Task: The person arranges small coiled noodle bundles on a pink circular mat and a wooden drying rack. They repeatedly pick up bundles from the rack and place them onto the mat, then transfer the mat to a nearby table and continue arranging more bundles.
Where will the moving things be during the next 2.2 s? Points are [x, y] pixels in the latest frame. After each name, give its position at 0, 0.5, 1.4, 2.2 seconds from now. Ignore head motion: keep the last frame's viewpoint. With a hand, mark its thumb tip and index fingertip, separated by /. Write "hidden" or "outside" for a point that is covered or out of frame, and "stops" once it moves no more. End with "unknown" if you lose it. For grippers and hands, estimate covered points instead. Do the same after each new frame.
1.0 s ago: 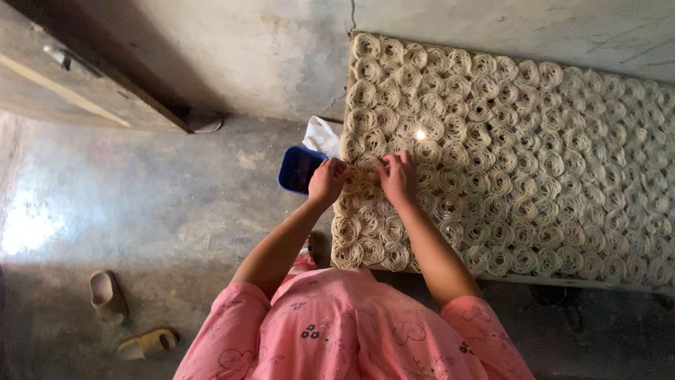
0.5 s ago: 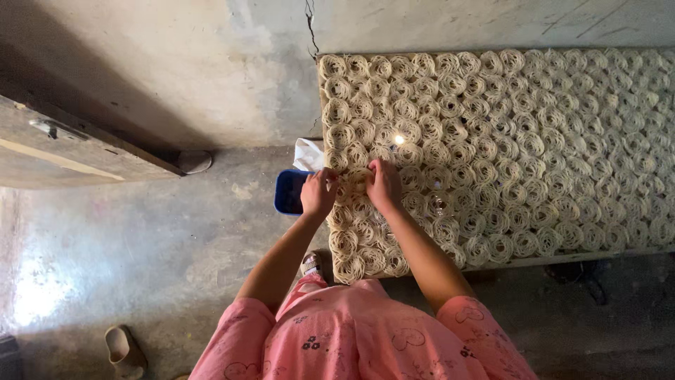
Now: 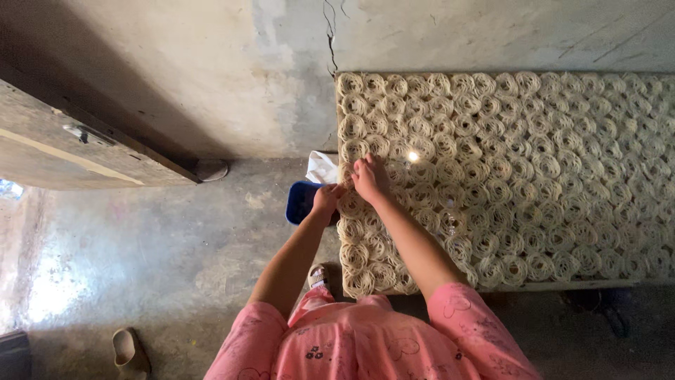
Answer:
left hand: [346, 180]/[349, 183] [330, 184]/[326, 180] [334, 193]/[333, 181] [329, 227]/[339, 239]
right hand: [351, 171]/[355, 165] [350, 162]/[349, 152] [344, 177]/[337, 163] [395, 217]/[388, 204]

